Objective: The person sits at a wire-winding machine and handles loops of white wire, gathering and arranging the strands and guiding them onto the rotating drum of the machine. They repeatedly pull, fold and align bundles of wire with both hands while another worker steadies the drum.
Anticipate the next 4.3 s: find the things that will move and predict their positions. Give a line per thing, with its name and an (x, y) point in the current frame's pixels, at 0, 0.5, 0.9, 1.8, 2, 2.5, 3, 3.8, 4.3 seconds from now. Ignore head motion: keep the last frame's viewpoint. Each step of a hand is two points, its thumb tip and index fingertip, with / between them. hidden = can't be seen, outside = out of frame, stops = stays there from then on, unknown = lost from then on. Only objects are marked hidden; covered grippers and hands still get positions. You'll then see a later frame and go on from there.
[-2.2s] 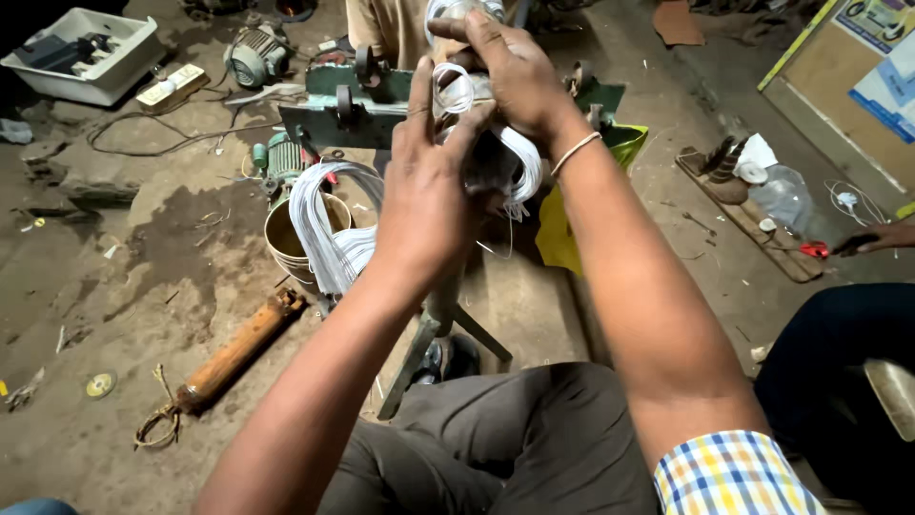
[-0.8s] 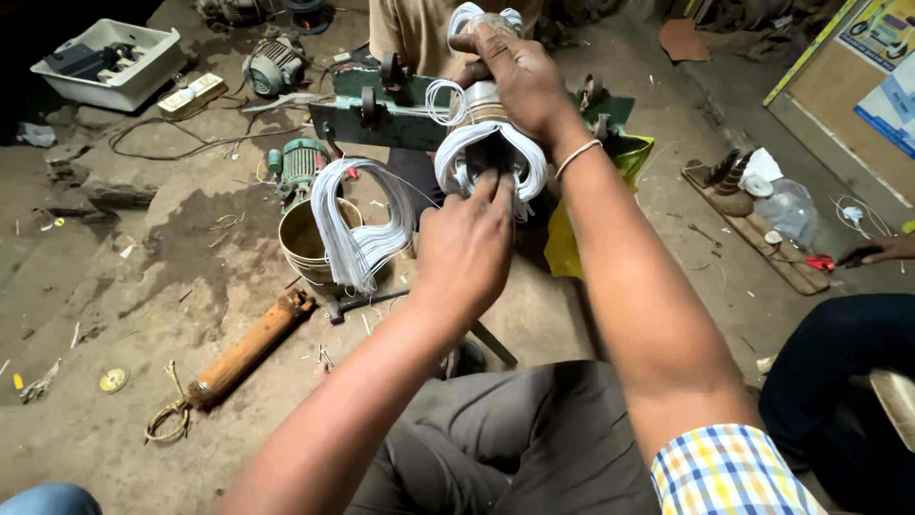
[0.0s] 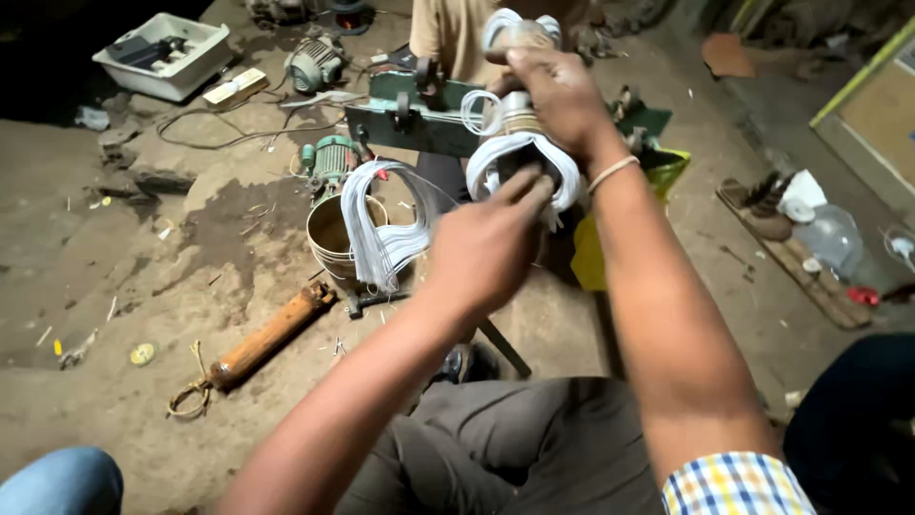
thin white insulating strip: hidden hidden (263, 82) (550, 277) (522, 281) (527, 290) (552, 300) (501, 282) (499, 291)
left hand: (522, 229)/(535, 195) (355, 117)/(357, 131) (156, 119)/(165, 134) (446, 219)/(469, 183) (442, 225)/(468, 198) (453, 224)/(447, 225) (437, 235)/(461, 214) (435, 231)/(449, 211) (437, 228)/(462, 193)
right hand: (513, 55)/(489, 58) (522, 65)/(498, 71) (577, 54)/(547, 49) (513, 229)/(521, 195) (496, 222)/(511, 186) (495, 226)/(506, 204) (497, 249)/(504, 218) (481, 228)/(491, 205) (485, 233)/(493, 208)

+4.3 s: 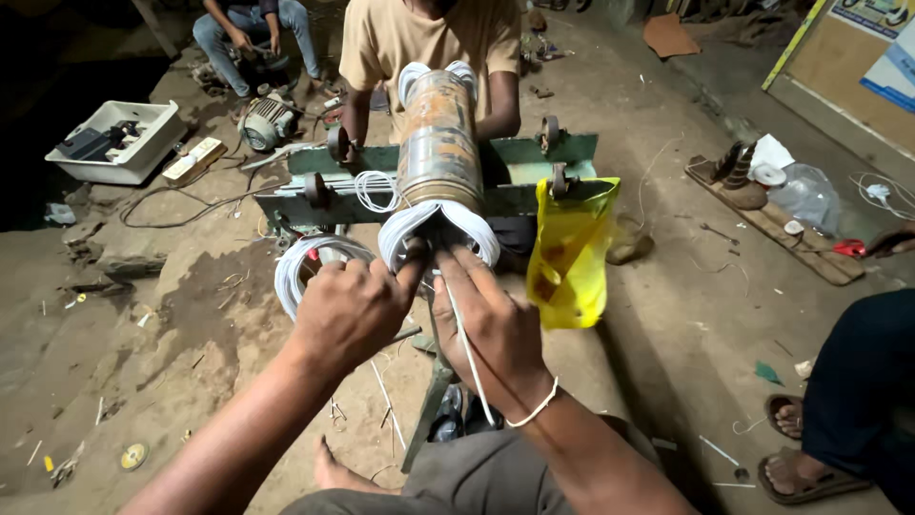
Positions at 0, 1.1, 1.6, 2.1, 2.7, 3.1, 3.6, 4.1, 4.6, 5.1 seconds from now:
thin white insulating strip: (465, 343) (437, 273) hidden hidden hidden hidden hidden hidden hidden hidden
left hand: (394, 285)/(413, 243) (416, 260)/(400, 211) (405, 265)/(388, 216) (426, 263)/(408, 216) (436, 263)/(418, 216) (446, 272)/(435, 247) (404, 226)/(386, 181) (294, 440)/(269, 400) outside (441, 319)/(450, 279)
right hand: (438, 286)/(443, 258) (420, 277)/(436, 244) (421, 267)/(436, 259) (448, 306)/(451, 258) (453, 287)/(465, 253) (579, 337)/(589, 299) (623, 353)/(627, 345) (616, 355)/(612, 350) (656, 349)/(650, 346) (500, 315)/(489, 270)

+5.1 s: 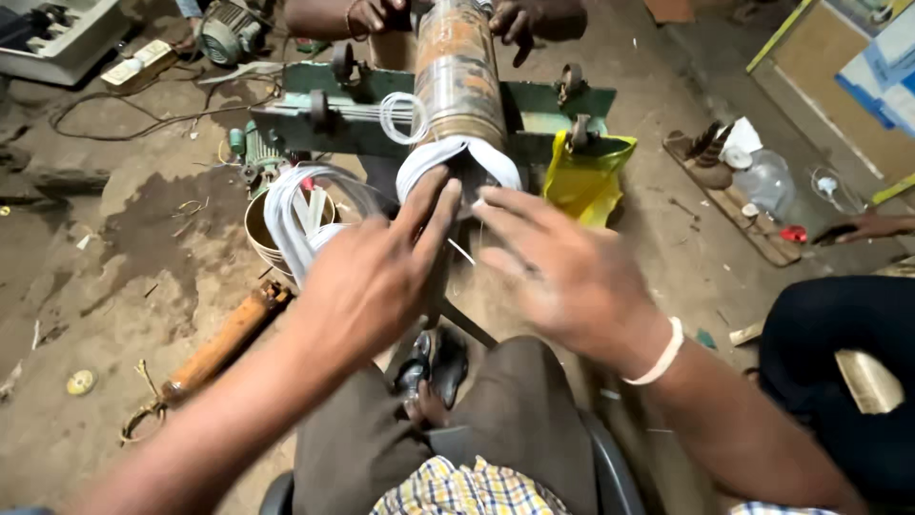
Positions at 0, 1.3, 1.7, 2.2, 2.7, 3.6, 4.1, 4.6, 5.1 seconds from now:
left hand: (434, 265)/(447, 226) (436, 281)/(474, 230) (451, 229)/(452, 224) (442, 248)/(421, 197) (463, 226)/(452, 169) (471, 212)/(447, 168) (464, 236)/(428, 162) (452, 238)/(455, 209) (445, 237)/(413, 185)
right hand: (497, 265)/(490, 220) (501, 249)/(483, 211) (510, 244)/(502, 234) (520, 252)/(544, 213) (499, 220)/(483, 207) (504, 236)/(484, 218) (505, 249)/(523, 215) (481, 233)/(493, 209) (497, 235)/(524, 204)

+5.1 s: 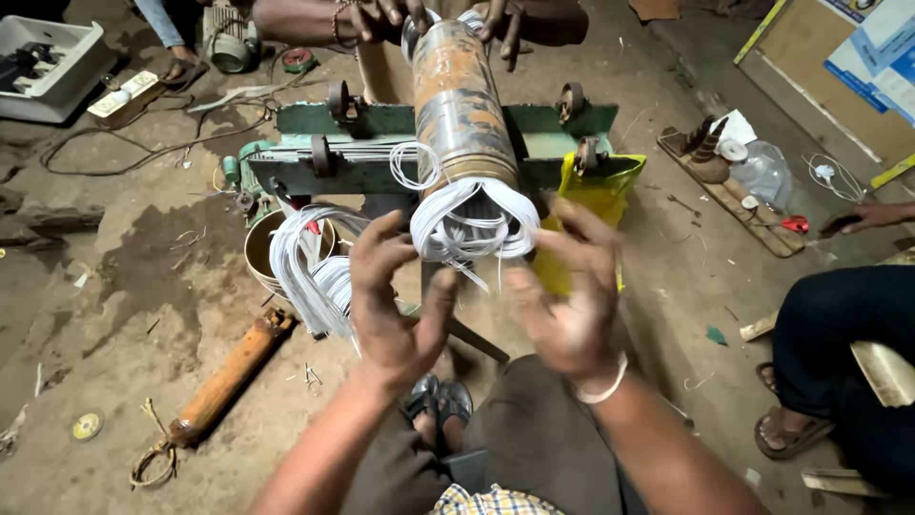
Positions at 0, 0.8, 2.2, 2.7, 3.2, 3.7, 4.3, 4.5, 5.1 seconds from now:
left hand: (454, 266)/(419, 217) (468, 255)/(414, 185) (454, 242)/(438, 188) (444, 247)/(393, 188) (424, 262)/(435, 249) (432, 264)/(442, 255) (462, 321)/(468, 306) (499, 283)/(513, 281) (552, 268)/(542, 239)
right hand: (509, 263)/(534, 229) (496, 250)/(520, 207) (504, 258)/(537, 219) (486, 242)/(485, 232) (481, 237)/(476, 229) (469, 238)/(468, 227) (581, 230)/(573, 218) (565, 249)/(553, 233) (551, 257)/(550, 235)

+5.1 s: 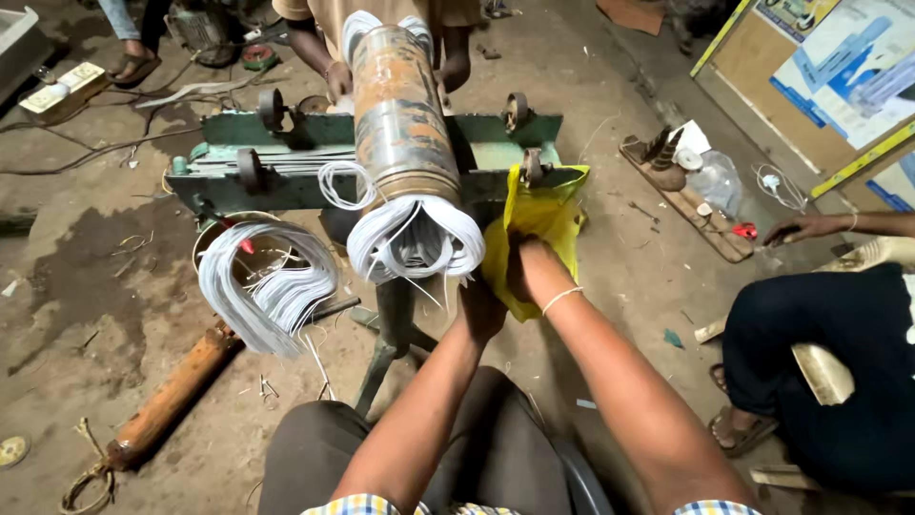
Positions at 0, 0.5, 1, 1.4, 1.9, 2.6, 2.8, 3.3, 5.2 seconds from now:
left hand: (514, 274)/(505, 245) (465, 241)/(487, 226) (465, 223)/(490, 210) (458, 218)/(486, 206) (482, 268)/(511, 258) (487, 246)/(504, 228) (481, 235)/(504, 225) (469, 227)/(500, 220) unknown
right hand: (514, 263)/(513, 241) (526, 256)/(522, 245) (538, 261)/(540, 240) (534, 269)/(539, 238) (512, 274)/(505, 254) (512, 258)/(506, 246) (511, 247)/(507, 241) (524, 214)/(501, 203) (508, 370)/(478, 373)

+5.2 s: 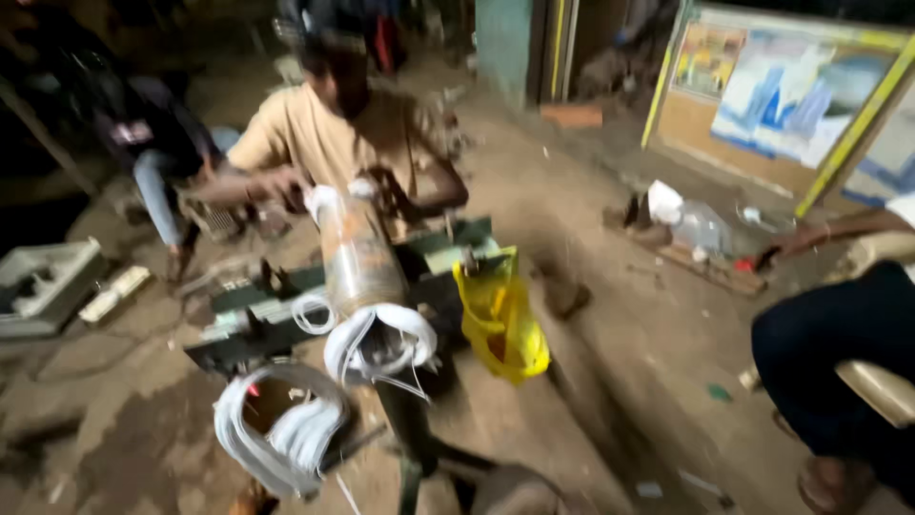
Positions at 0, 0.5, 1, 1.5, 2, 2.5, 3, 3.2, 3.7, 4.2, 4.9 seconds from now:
coil of white wire: hidden hidden hidden hidden hidden (262, 439) (262, 439) (262, 439) (271, 408) (274, 402) outside
small yellow scrap: hidden hidden (631, 506) (509, 465) hidden hidden hidden hidden hidden hidden hidden
right hand: (535, 466)/(504, 476) outside (609, 448)/(590, 454) (520, 384)/(456, 388) (619, 492)/(569, 472) (509, 462)/(508, 427) (504, 458)/(489, 460) (482, 497)/(459, 468) (504, 481)/(483, 498) (500, 488)/(489, 501) (370, 410)/(380, 383)

